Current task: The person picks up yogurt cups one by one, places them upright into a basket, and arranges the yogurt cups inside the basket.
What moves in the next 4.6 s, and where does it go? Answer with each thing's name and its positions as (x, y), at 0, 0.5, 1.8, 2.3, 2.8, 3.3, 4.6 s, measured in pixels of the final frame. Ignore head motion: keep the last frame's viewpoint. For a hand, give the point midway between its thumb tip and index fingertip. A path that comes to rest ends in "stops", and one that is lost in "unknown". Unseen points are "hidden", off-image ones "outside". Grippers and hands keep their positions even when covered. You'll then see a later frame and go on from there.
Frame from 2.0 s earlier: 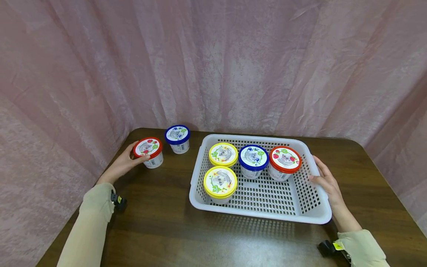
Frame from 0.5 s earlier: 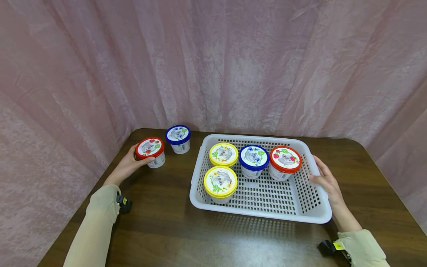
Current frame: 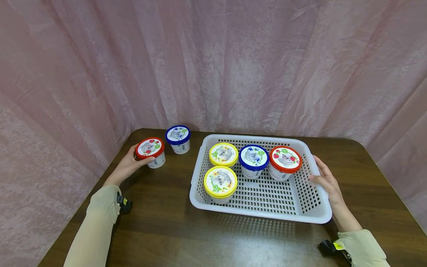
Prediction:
red-lidded yogurt cup: (151, 151) (150, 149) (157, 133) (174, 126) (197, 128) (224, 139) (259, 182)
left hand: (145, 150) (143, 147) (151, 133) (168, 126) (192, 128) (217, 138) (255, 180)

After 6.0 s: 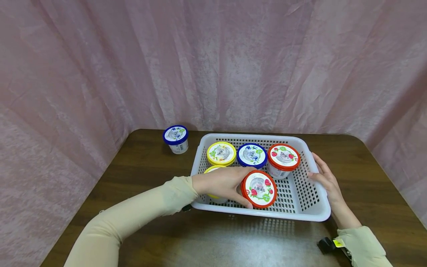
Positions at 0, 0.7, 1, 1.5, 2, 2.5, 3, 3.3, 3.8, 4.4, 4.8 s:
left hand: (254, 188) (246, 186) (245, 186) (245, 184) (242, 182) (240, 169) (222, 139) (209, 129) (181, 121) (176, 132) (173, 133)

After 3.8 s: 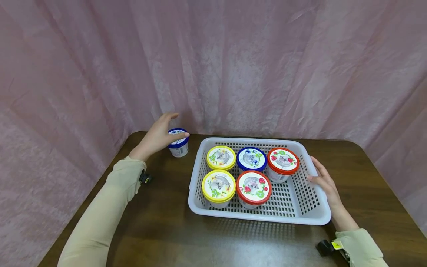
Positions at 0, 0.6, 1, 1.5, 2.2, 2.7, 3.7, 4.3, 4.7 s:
left hand: (182, 124) (177, 134) (174, 136) (172, 136) stops

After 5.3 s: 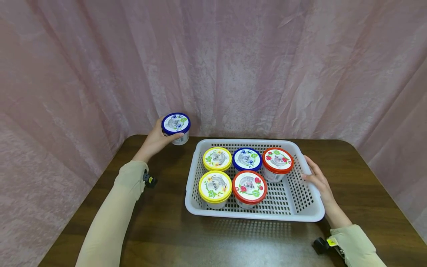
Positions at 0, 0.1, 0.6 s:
blue-lidded yogurt cup: (177, 128) (178, 125) (192, 116)
left hand: (172, 124) (174, 122) (188, 114)

